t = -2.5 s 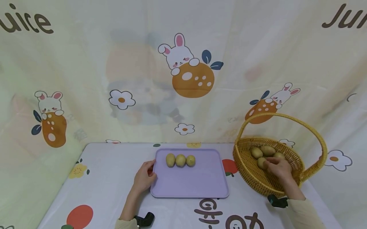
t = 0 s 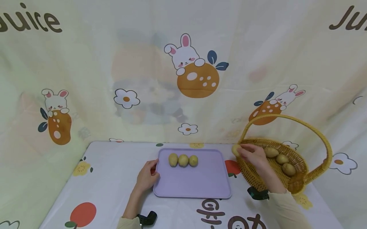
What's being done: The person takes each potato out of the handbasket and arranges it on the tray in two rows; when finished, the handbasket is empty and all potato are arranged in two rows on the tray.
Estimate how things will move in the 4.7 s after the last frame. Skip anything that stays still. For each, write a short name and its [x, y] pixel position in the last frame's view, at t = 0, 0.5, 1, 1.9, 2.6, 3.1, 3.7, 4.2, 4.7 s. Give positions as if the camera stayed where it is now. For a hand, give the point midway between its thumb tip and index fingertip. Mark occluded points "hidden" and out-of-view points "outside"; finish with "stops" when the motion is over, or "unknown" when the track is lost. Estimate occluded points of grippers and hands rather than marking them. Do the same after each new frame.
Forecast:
yellow-brown potato: [237, 150] [227, 150] [217, 153] [202, 162] stops
right hand: [242, 145] [233, 146] [223, 150] [209, 158] [211, 158] [210, 158] [215, 155] [223, 151] [230, 145]

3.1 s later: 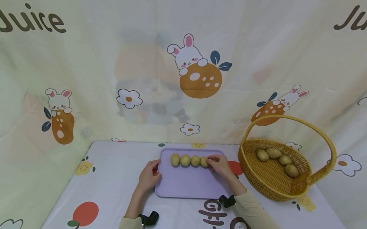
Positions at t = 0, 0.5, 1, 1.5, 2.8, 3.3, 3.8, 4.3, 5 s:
right hand: [212, 158] [218, 155] [225, 151] [233, 146] [267, 143] [269, 147] [268, 150] [264, 155] [264, 153]

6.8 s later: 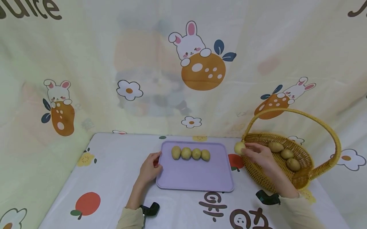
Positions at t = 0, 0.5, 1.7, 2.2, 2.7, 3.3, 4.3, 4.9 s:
yellow-brown potato: [240, 148] [232, 150] [204, 157] [187, 162] [172, 164] [169, 165] [168, 165] [173, 166]
right hand: [247, 145] [238, 147] [211, 154] [195, 158] [189, 160] [178, 163] [178, 164] [181, 165]

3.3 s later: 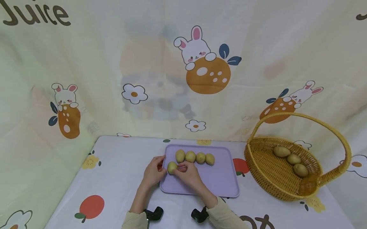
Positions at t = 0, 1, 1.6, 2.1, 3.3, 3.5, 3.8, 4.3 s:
right hand: [182, 167] [181, 168] [185, 169] [188, 168] [215, 156] [225, 152] [241, 147] [267, 145]

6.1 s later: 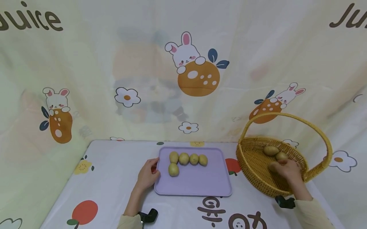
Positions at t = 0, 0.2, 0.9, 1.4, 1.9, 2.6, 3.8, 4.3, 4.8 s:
yellow-brown potato: [274, 167] [270, 167] [255, 155] [239, 149] [223, 149] [208, 157] [188, 170] stops
right hand: [276, 165] [274, 163] [261, 151] [245, 145] [229, 146] [215, 153] [195, 166] stops

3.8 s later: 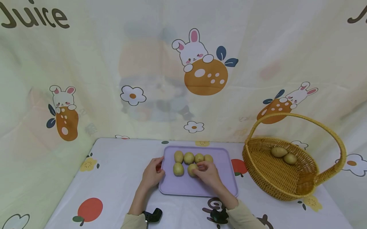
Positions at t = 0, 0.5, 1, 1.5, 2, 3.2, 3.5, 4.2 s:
right hand: [200, 167] [198, 167] [199, 166] [202, 166] [208, 164] [237, 155] [247, 151] [268, 145]

